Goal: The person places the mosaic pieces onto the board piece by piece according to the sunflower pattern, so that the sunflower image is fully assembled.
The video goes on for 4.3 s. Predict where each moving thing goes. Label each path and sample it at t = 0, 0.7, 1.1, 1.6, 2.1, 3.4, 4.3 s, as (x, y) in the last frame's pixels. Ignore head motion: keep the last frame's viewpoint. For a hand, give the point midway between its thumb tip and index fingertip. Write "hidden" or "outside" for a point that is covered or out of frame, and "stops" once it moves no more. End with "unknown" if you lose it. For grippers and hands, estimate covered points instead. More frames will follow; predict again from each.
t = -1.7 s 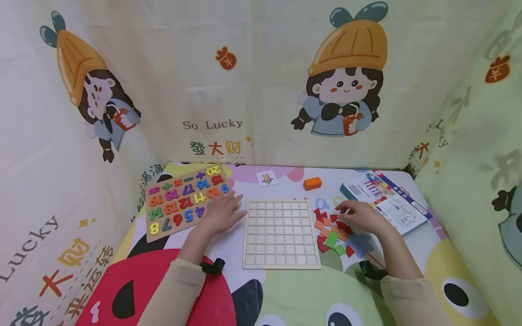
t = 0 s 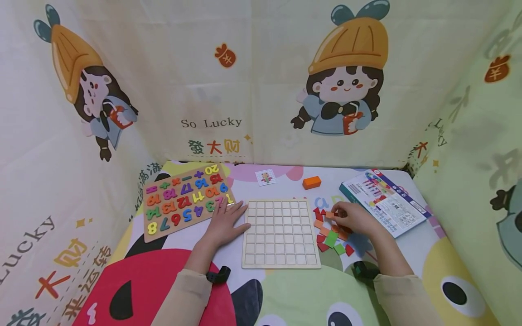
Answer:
orange square mosaic tile: (329, 216) (309, 208) (288, 207) (277, 211) stops
right hand: (331, 219) (310, 212) (291, 210) (279, 212) (279, 214) (323, 209) (325, 215)

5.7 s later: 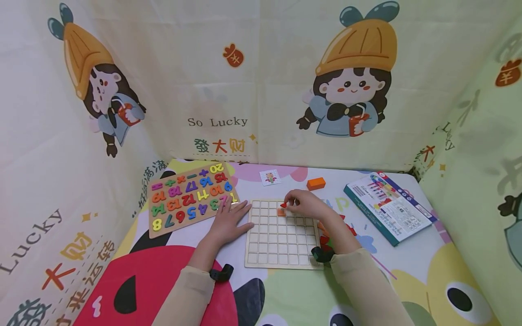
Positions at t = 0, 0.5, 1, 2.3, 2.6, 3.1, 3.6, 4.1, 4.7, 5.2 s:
red triangle mosaic tile: (284, 206) (274, 209) stops
right hand: (286, 208) (275, 212) (274, 213) (275, 212) (291, 206) (321, 209) (323, 213) (323, 213) (324, 213) (314, 210)

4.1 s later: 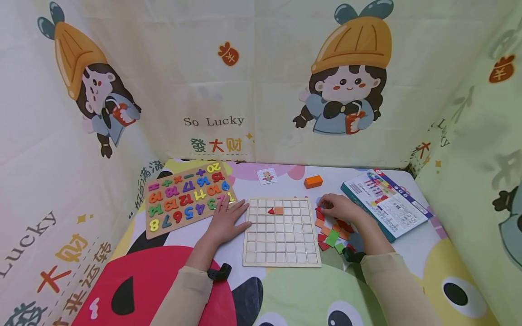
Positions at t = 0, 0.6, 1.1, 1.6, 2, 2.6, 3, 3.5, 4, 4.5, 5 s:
red triangle mosaic tile: (319, 209) (319, 208) (310, 204) (293, 204) (288, 208) stops
right hand: (320, 211) (321, 211) (311, 208) (294, 208) (288, 212) (287, 214) (286, 212) (296, 208) (327, 209) (342, 226) (348, 236)

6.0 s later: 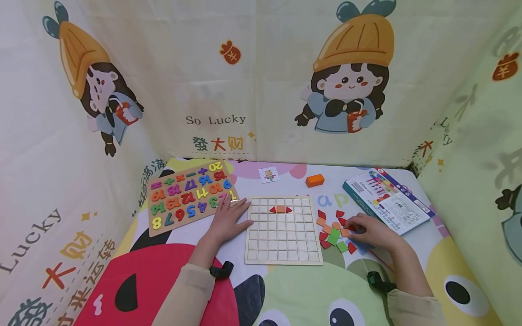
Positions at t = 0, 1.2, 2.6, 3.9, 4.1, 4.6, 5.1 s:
orange square mosaic tile: (346, 233) (318, 216) (272, 216) stops
right hand: (348, 235) (320, 220) (273, 218) (305, 212) (317, 215) (338, 224) (339, 227)

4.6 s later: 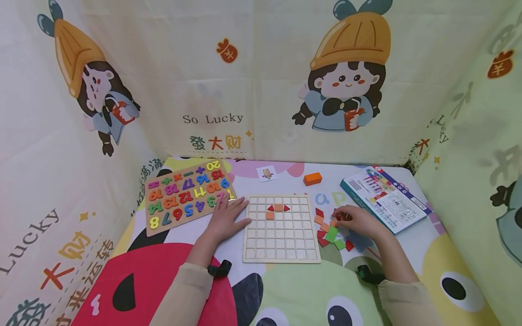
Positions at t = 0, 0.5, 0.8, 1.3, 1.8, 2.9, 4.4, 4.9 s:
orange square mosaic tile: (334, 224) (335, 223) (334, 223) (334, 224) (335, 219) (291, 212) (279, 215) (279, 215)
right hand: (335, 222) (337, 225) (336, 226) (336, 226) (335, 222) (291, 214) (278, 217) (286, 213)

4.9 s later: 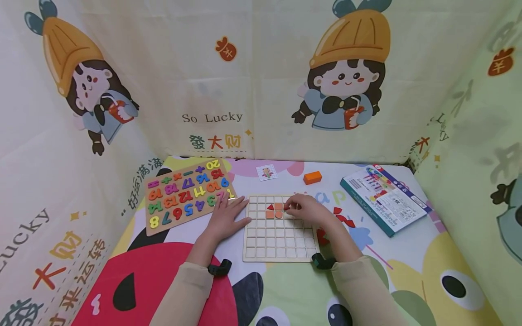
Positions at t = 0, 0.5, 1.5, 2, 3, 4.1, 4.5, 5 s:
orange square mosaic tile: hidden hidden (326, 226) (326, 224) (326, 222) (301, 214) (290, 213) (288, 214)
right hand: (286, 212) (314, 211) (328, 229) (328, 227) (328, 227) (302, 217) (291, 216) (289, 216)

